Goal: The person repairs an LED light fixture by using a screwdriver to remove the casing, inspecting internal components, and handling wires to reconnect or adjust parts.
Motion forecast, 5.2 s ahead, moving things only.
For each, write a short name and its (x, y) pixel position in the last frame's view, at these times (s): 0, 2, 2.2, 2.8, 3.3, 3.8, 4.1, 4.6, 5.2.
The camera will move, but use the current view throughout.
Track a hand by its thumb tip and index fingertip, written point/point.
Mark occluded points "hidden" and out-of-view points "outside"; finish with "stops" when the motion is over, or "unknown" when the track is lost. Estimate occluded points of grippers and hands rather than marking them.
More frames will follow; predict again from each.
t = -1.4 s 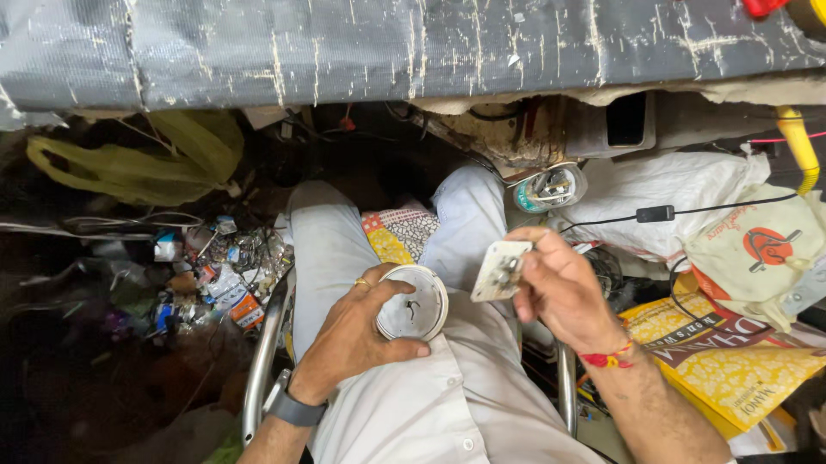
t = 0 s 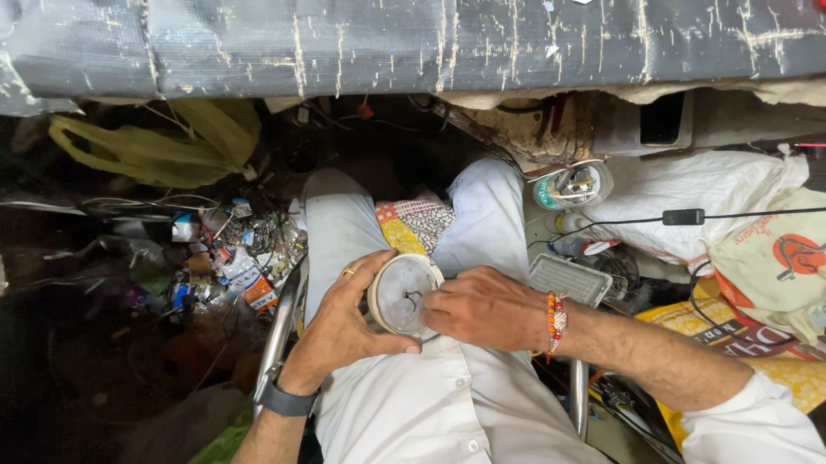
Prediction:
round white LED bulb housing: (407, 296) (386, 288) (384, 291) (370, 279) (381, 277) (391, 287) (395, 292) (402, 298) (402, 285)
red and yellow pliers: hidden hidden hidden (574, 328) (498, 346) (428, 266) (418, 265) (426, 284) (460, 291)
left hand: (417, 355)/(394, 252) (408, 342)/(367, 240) (408, 343)/(366, 242) (411, 330)/(347, 238) (416, 323)/(353, 237) (421, 327)/(365, 244) (424, 320)/(370, 247) (427, 332)/(386, 254) (432, 322)/(401, 245)

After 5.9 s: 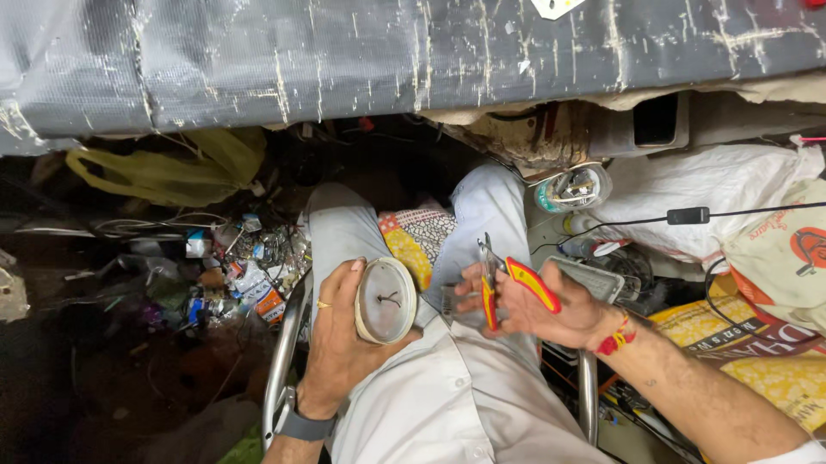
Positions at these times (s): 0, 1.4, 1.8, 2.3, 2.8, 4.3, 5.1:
round white LED bulb housing: (386, 300) (408, 312) (415, 307) (409, 299) (371, 334) (398, 337) (421, 339)
red and yellow pliers: (503, 278) hidden (447, 304) (495, 277) (545, 283) hidden hidden
flat orange blade tool: outside outside outside outside outside (528, 224) (447, 308)
left hand: (415, 337)/(357, 262) (430, 343)/(391, 272) (444, 337)/(405, 265) (434, 345)/(398, 250) (365, 340)/(365, 292) (343, 281)/(404, 295) (413, 310)/(414, 299)
right hand: (504, 334)/(466, 292) (445, 302)/(434, 276) (461, 329)/(455, 292) (509, 306)/(492, 257) (524, 277)/(532, 216) (576, 228)/(565, 214) (458, 310)/(469, 310)

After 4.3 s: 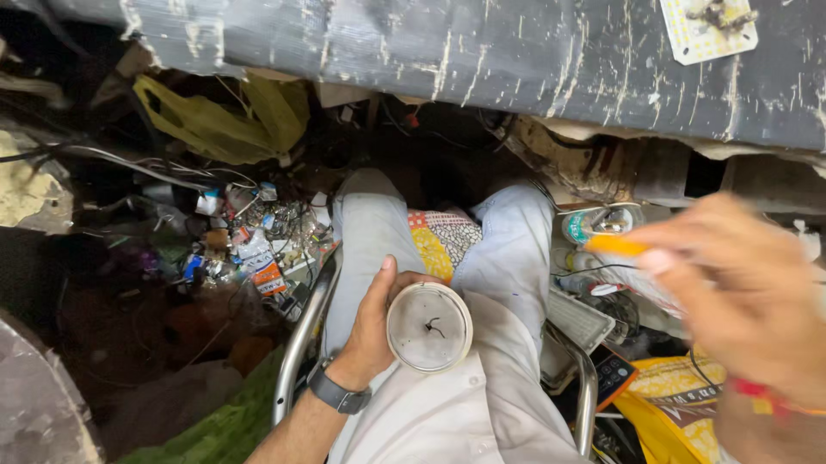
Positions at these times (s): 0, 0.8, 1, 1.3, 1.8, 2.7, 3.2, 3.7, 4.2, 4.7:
round white LED bulb housing: (429, 326) (454, 332) (454, 331) (451, 325) (450, 322) (455, 324) (442, 321) (429, 327) stops
flat orange blade tool: (617, 245) (477, 308) (474, 307) (486, 314) (483, 293) (469, 298) (489, 312) (454, 299) (450, 301) hidden
left hand: (387, 260)/(441, 286) (455, 302)/(451, 292) (448, 304)/(450, 294) (445, 293)/(446, 290) (414, 279)/(441, 285) (464, 358)/(456, 282) (440, 375)/(438, 274) (439, 381)/(433, 282) (440, 380)/(437, 285) (435, 374)/(437, 285)
right hand: (665, 258)/(656, 243) (489, 312)/(497, 314) (484, 306)/(489, 315) (493, 308)/(496, 328) (495, 297)/(489, 289) (474, 293)/(491, 303) (499, 319)/(497, 315) (462, 309)/(469, 304) (463, 313)/(472, 310) (450, 307)/(456, 306)

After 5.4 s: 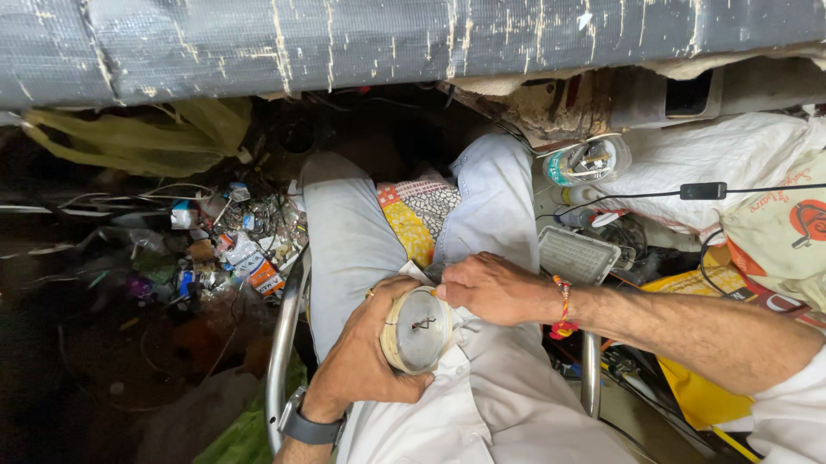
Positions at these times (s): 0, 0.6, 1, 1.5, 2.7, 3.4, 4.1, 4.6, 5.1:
round white LED bulb housing: (417, 330) (407, 319) (391, 301) (388, 307) (398, 322) (403, 325) stops
flat orange blade tool: hidden (496, 277) (451, 282) (441, 292) hidden hidden hidden hidden hidden
left hand: (426, 376)/(418, 285) (427, 374)/(403, 278) (405, 356)/(374, 259) (414, 350)/(363, 269) (392, 379)/(385, 275) (397, 381)/(395, 276) (392, 377)/(398, 276) (396, 364)/(410, 283) (411, 366)/(399, 276)
right hand: (440, 291)/(466, 299) (508, 281)/(511, 282) (461, 288)/(459, 278) (450, 297)/(448, 289) (412, 284)/(411, 277) (419, 284)/(423, 281) (420, 291)/(424, 287) (417, 289)/(431, 285) (420, 289)/(445, 287)

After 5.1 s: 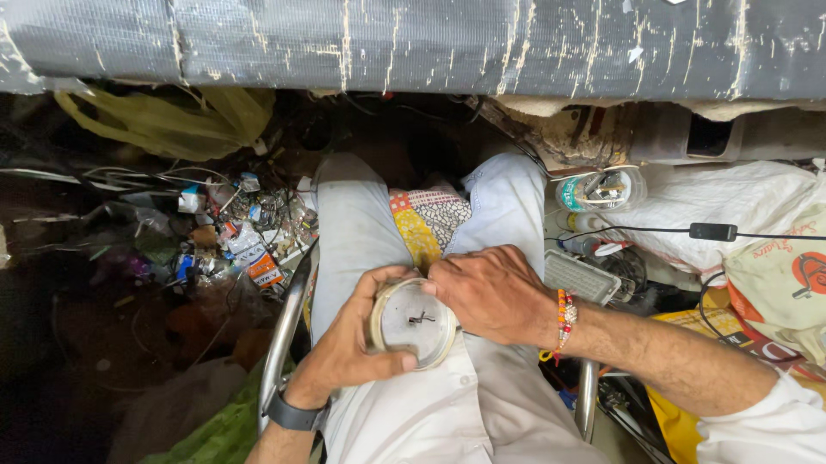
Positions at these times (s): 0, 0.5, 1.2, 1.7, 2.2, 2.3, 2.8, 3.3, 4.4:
round white LED bulb housing: (413, 324) (411, 314) (375, 307) (377, 316) (379, 328) (374, 328) (373, 344) (398, 374) (398, 374)
long red-handled screwdriver: hidden hidden hidden hidden hidden hidden outside (553, 288) (481, 279)
left hand: (413, 362)/(408, 272) (409, 346)/(411, 271) (366, 315)/(366, 270) (369, 278)/(376, 261) (360, 300)/(375, 283) (364, 299)/(376, 281) (358, 268)/(386, 283) (509, 338)/(498, 270) (465, 304)/(467, 265)
right hand: (428, 288)/(453, 288) (439, 283)/(441, 273) (744, 111)/(767, 96) outside outside outside outside (784, 286)/(704, 250) (551, 295)/(537, 278)

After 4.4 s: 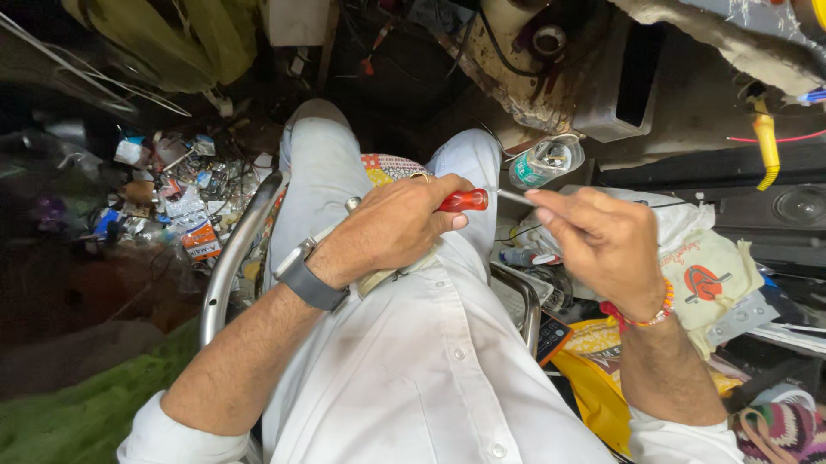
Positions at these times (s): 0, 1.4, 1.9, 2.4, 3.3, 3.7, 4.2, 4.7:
round white LED bulb housing: (381, 276) (381, 276) (381, 276) (388, 252) (395, 233) stops
long red-handled screwdriver: (480, 198) (486, 196) (489, 178) (538, 186) (514, 270) (502, 260) (506, 271) (492, 269)
left hand: (462, 222)/(465, 191) (499, 213)/(493, 201) (469, 198)/(473, 186) (390, 166)/(402, 199) (395, 214)/(389, 204) (394, 215)/(387, 205) (392, 227)/(391, 210) (391, 223)/(391, 209)
right hand: (545, 216)/(535, 196) (504, 214)/(493, 205) (504, 202)/(514, 180) (546, 171)/(519, 169) (532, 291)/(530, 266) (536, 286)/(519, 262) (525, 286)/(511, 269) (528, 295)/(509, 271)

